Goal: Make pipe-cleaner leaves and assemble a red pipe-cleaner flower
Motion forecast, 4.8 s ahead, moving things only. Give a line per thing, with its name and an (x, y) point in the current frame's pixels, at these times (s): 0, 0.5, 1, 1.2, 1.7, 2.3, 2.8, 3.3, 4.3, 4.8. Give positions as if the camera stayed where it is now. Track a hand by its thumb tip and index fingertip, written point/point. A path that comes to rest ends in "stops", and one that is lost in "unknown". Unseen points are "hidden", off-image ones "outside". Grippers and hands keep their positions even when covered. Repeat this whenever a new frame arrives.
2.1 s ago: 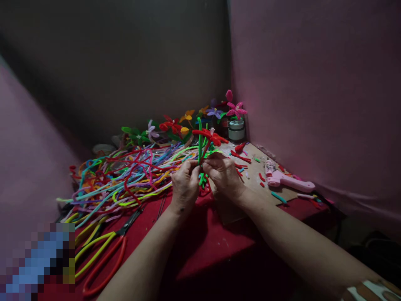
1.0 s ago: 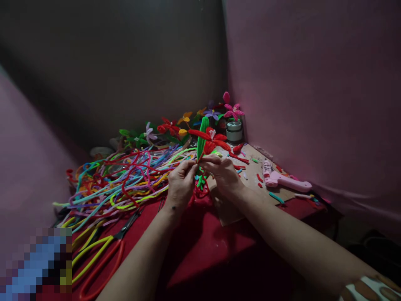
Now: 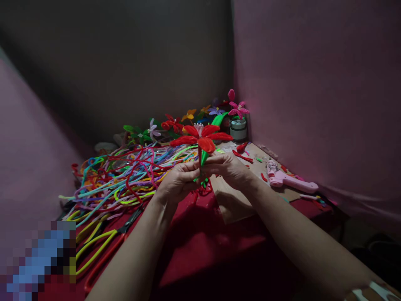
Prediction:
red pipe-cleaner flower with green leaf: (201, 147) (207, 140) (209, 140) (210, 143) (212, 140) (209, 144) (211, 141) (210, 141) (207, 140) (210, 139)
right hand: (203, 170)/(199, 169) (205, 160)/(203, 161) (206, 162)/(201, 161) (206, 169)/(202, 166) (208, 159)/(208, 160) (206, 168)/(205, 164) (204, 160)/(206, 161) (208, 168)/(206, 164) (207, 166)/(200, 163) (205, 162)/(202, 161)

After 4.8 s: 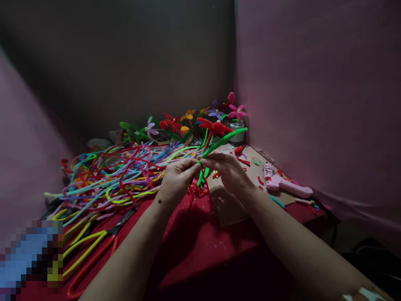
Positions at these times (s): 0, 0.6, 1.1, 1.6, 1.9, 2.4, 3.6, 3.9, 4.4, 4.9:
right hand: (204, 163)/(201, 162) (207, 161)/(209, 158) (204, 165)/(200, 163) (202, 162)/(201, 162) (203, 165)/(199, 162) (203, 162)/(197, 162) (201, 167)/(200, 168) (203, 165)/(197, 164) (200, 163)/(196, 163) (201, 164)/(195, 167)

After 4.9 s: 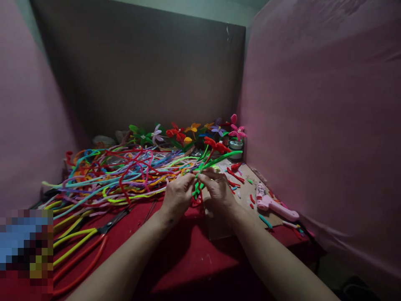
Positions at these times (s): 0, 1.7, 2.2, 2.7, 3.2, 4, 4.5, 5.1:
red pipe-cleaner flower with green leaf: (212, 156) (166, 164) (176, 161) (167, 162) (168, 162) (168, 164) stops
left hand: (200, 180)/(200, 183) (176, 183)/(177, 182) (178, 182)/(177, 181) (175, 183)/(174, 188) (177, 184)/(174, 187) (174, 183)/(175, 182) (175, 184)/(178, 179) (175, 184)/(174, 185)
right hand: (200, 175)/(195, 178) (175, 194)/(180, 200) (177, 188)/(178, 195) (173, 193)/(171, 204) (173, 193)/(171, 199) (173, 196)/(169, 203) (172, 195)/(165, 205) (174, 189)/(167, 207)

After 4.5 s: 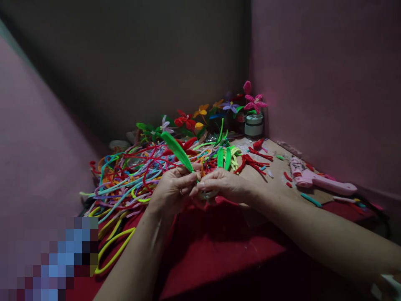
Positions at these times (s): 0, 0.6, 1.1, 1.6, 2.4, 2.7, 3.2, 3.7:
left hand: (199, 175)/(200, 169) (199, 175)/(197, 176) (200, 176)/(199, 169) (197, 175)/(200, 170) (196, 174)/(200, 169) (200, 174)/(198, 175) (199, 174)/(198, 175) (196, 177)/(201, 180)
right hand: (199, 187)/(194, 199) (200, 180)/(196, 200) (200, 188)/(198, 197) (198, 189)/(194, 202) (202, 192)/(197, 201) (199, 188)/(193, 197) (198, 186)/(195, 199) (204, 191)/(210, 206)

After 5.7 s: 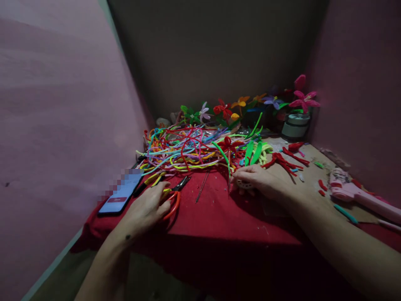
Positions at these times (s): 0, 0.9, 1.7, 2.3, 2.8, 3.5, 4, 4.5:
scissors with red and yellow handles: (170, 194) (218, 216) (220, 211) (222, 203) (213, 202) (178, 187) stops
small white tape roll: (246, 182) (245, 182) (246, 181) (246, 180) (247, 176) (240, 172) (243, 172) (242, 176)
left hand: (171, 199)/(172, 190) (226, 223)/(232, 217) (228, 220)/(234, 216) (233, 212)/(231, 214) (226, 206)/(219, 212) (222, 173)/(222, 167) (235, 172)/(239, 167) (235, 178)/(236, 177)
right hand: (237, 179)/(235, 189) (236, 176)/(233, 184) (236, 174)/(234, 182) (237, 174)/(234, 181) (241, 173)/(236, 179) (239, 167)/(231, 168) (241, 164)/(240, 176) (239, 168)/(242, 181)

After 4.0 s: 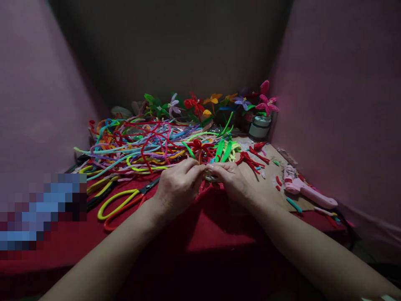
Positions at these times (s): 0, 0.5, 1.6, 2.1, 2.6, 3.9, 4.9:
red pipe-cleaner flower with green leaf: (199, 155) (199, 155) (197, 151) (206, 138) (208, 119) (198, 137) (203, 138)
small white tape roll: (211, 176) (209, 180) hidden (253, 187) stops
left hand: (203, 175)/(207, 169) (202, 183)/(204, 181) (206, 167)/(195, 172) (217, 168)/(208, 173) (211, 153)/(205, 162) (198, 153)/(200, 149) (198, 165)/(204, 172)
right hand: (209, 166)/(208, 179) (207, 171)/(209, 185) (236, 183)/(234, 183) (210, 188)/(211, 194) (206, 168)/(206, 171) (198, 164)/(200, 174) (211, 155)/(206, 156)

